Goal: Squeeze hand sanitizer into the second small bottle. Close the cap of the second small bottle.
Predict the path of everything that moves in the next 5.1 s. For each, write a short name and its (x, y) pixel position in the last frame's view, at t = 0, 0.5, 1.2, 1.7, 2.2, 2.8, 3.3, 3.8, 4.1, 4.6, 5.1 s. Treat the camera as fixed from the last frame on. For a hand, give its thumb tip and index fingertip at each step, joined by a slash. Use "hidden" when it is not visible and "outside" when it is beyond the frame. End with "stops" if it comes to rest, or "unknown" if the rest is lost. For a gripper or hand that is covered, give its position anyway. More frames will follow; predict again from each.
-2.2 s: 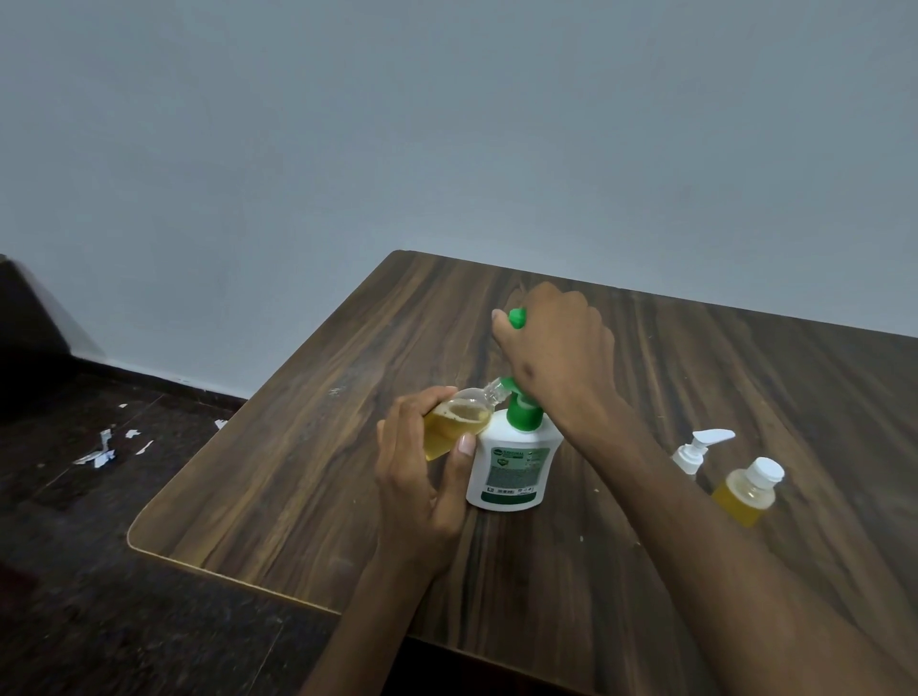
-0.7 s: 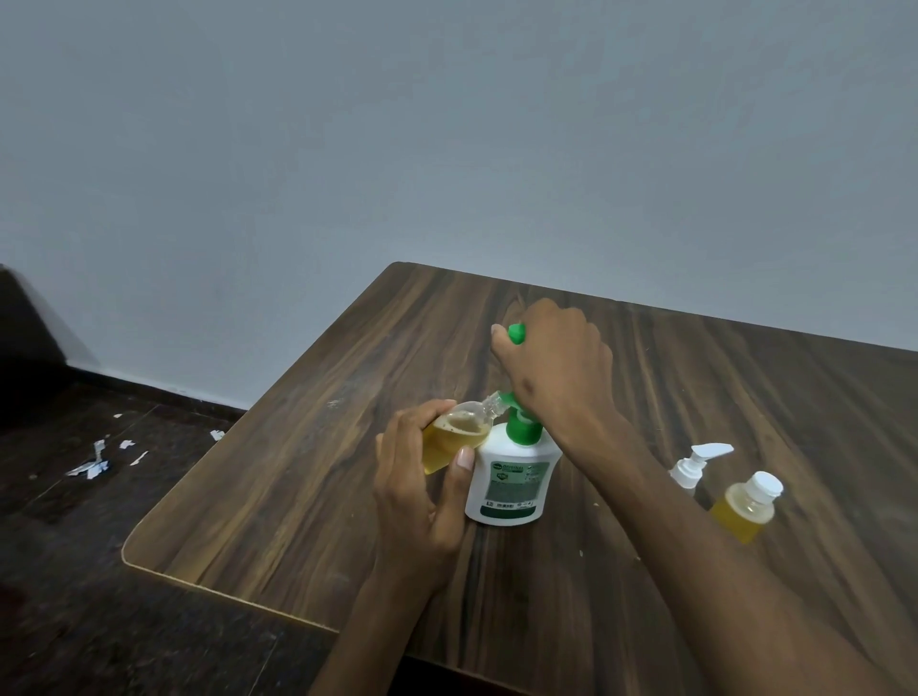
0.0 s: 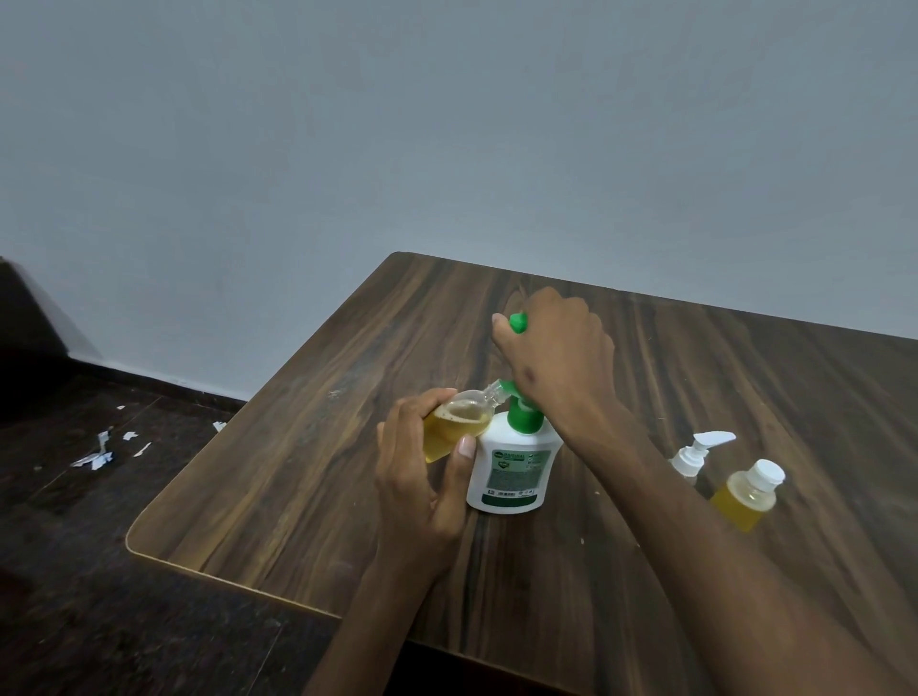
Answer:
small clear bottle of yellow liquid: (458, 420) (458, 421) (458, 422) (454, 422) (451, 427) (615, 550) (646, 567) (642, 573) (641, 580) stops
green bottle cap: (518, 321) (514, 323) (515, 323) (525, 298) (547, 281) (770, 542) (737, 519) (693, 527) (680, 554) (684, 544) (668, 575)
left hand: (463, 436)/(456, 402) (463, 437)/(457, 402) (463, 437)/(456, 403) (461, 436)/(452, 400) (466, 434)/(447, 405) (636, 571)/(622, 536) (664, 591)/(655, 559) (663, 592)/(652, 559) (671, 596)/(659, 552) (666, 602)/(658, 566) (664, 610)/(659, 566)
right hand: (506, 305)/(531, 330) (502, 307)/(528, 329) (502, 306)/(527, 334) (512, 280)/(539, 317) (526, 281)/(557, 262) (748, 569)/(732, 531) (723, 539)/(713, 525) (699, 550)/(674, 520) (684, 583)/(660, 558) (643, 546)/(686, 533) (710, 586)/(652, 546)

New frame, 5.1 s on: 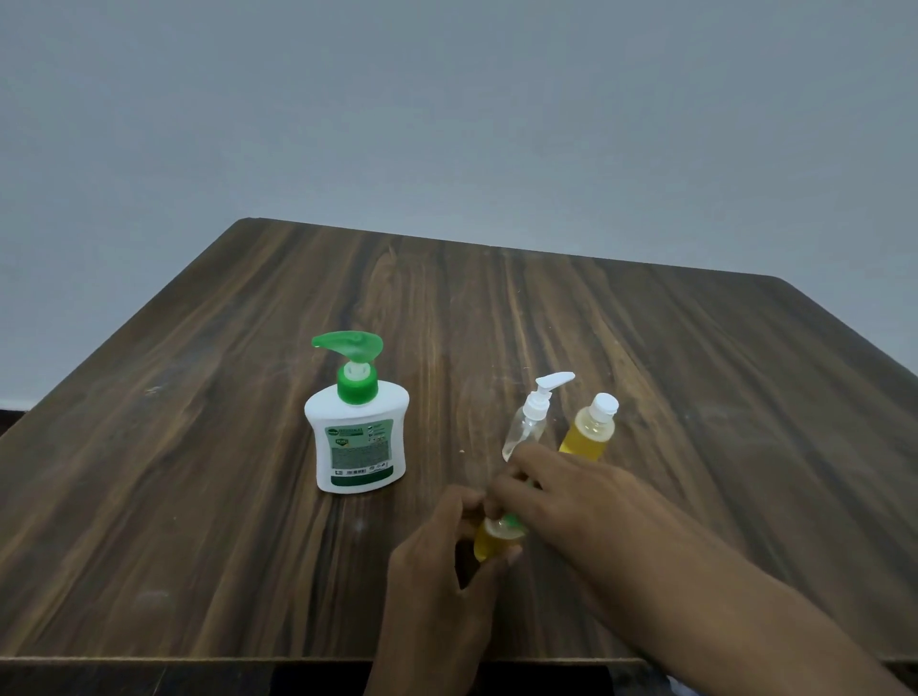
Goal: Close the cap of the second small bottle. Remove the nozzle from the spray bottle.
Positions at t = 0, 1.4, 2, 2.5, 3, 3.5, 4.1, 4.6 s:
small clear bottle of yellow liquid: (496, 537) (546, 507) (561, 450) (552, 438) stops
green bottle cap: (511, 522) (574, 482) (583, 418) (569, 405) stops
small white-capped bottle of yellow liquid: (590, 431) (590, 431) (616, 449) (605, 437) (601, 431) stops
clear spray bottle: (522, 435) (522, 435) (522, 435) (522, 435) (540, 401) (526, 381) (535, 422) (469, 558)
white pump nozzle with tube: (538, 402) (538, 402) (538, 402) (538, 402) (535, 368) (529, 366) (551, 355) (526, 506)
left hand: (518, 555)/(504, 515) (554, 534)/(546, 488) (569, 460)/(556, 418) (559, 447)/(541, 405) (506, 417)/(508, 371) (515, 374)/(497, 391) (527, 434)/(516, 409) (461, 544)/(450, 510)
right hand: (547, 525)/(492, 498) (600, 480)/(623, 427) (596, 461)/(611, 406) (590, 452)/(597, 403) (612, 481)/(622, 427) (634, 493)/(648, 448) (721, 436)/(726, 404) (463, 490)/(520, 472)

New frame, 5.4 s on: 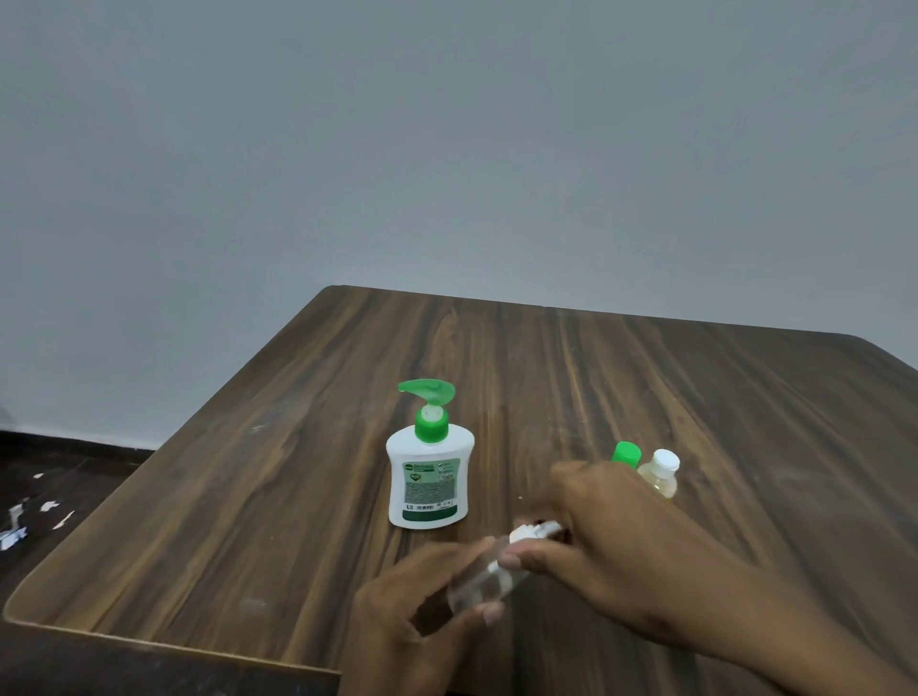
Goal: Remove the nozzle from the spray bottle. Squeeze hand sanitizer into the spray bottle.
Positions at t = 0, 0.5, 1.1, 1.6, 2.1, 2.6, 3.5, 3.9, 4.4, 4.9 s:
clear spray bottle: (482, 581) (467, 584) (470, 567) (356, 525) (353, 477) (281, 437) (239, 383) (266, 373) (288, 373) (276, 393)
white pump nozzle with tube: (531, 535) (525, 553) (542, 541) (590, 537) (565, 560) (575, 567) stops
left hand: (496, 603)/(498, 542) (464, 572)/(516, 596) (452, 547)/(492, 587) (331, 546)/(348, 511) (373, 490)/(364, 472) (371, 439)/(369, 409) (368, 437)/(356, 406) (366, 441)/(361, 409) (365, 440)/(356, 402) (364, 442)/(355, 413)
right hand: (497, 552)/(545, 544) (524, 585)/(496, 537) (521, 565)/(519, 558) (588, 581)/(570, 552) (585, 595)/(551, 567) (434, 306)/(418, 324) (432, 340)/(408, 344) (429, 342)/(413, 366) (428, 338)/(416, 358) (426, 338)/(417, 358)

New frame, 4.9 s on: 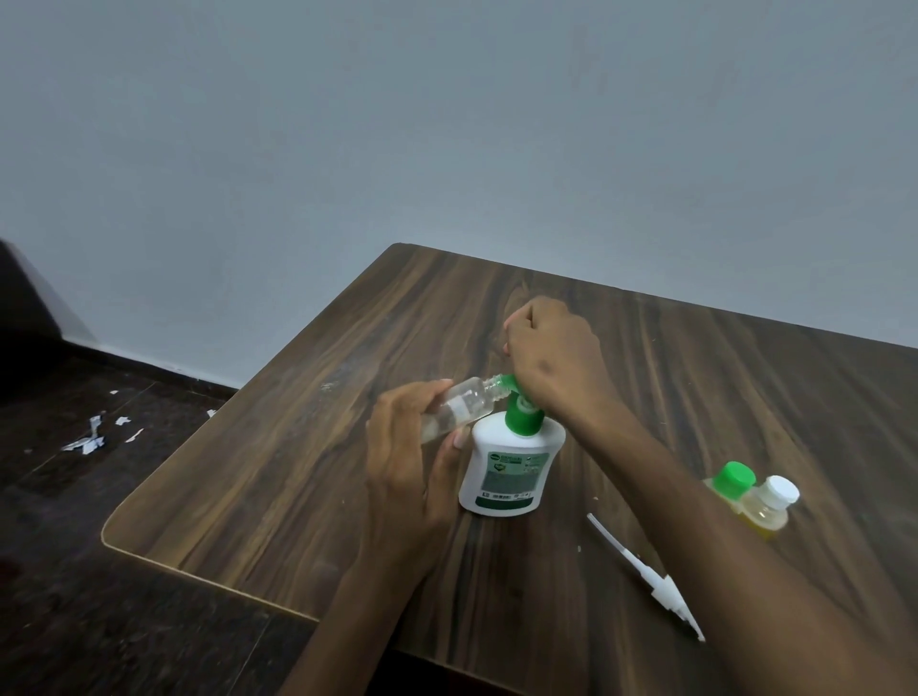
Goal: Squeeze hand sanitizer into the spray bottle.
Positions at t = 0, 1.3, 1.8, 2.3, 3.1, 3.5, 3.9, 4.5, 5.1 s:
left hand: (451, 426)/(443, 392) (450, 426)/(444, 384) (451, 428)/(445, 387) (450, 429)/(443, 388) (450, 429)/(446, 386) (451, 427)/(446, 387) (450, 428)/(445, 386) (445, 422)/(440, 375) (441, 421)/(437, 374)
right hand: (524, 319)/(509, 339) (517, 313)/(509, 330) (515, 310)/(509, 329) (514, 311)/(509, 330) (513, 309)/(507, 327) (513, 316)/(507, 333) (514, 308)/(509, 324) stops

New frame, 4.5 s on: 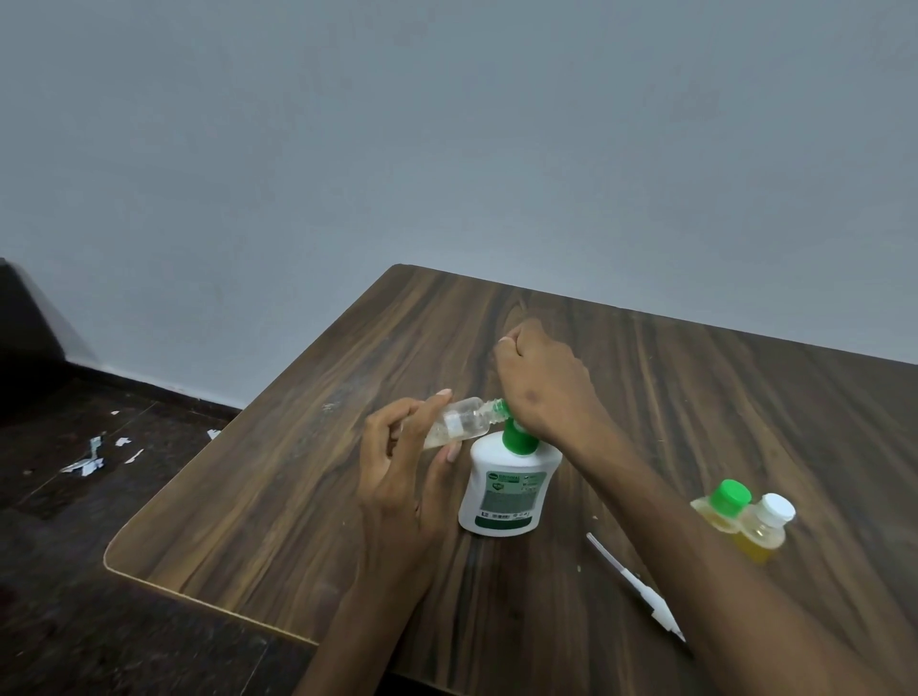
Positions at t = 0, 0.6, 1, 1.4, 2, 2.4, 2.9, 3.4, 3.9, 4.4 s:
right hand: (511, 333)/(508, 345) (507, 328)/(505, 344) (508, 323)/(504, 338) (508, 329)/(506, 345) (506, 323)/(505, 338) (504, 326)/(504, 342) (502, 323)/(504, 338) (502, 319)/(502, 337) stops

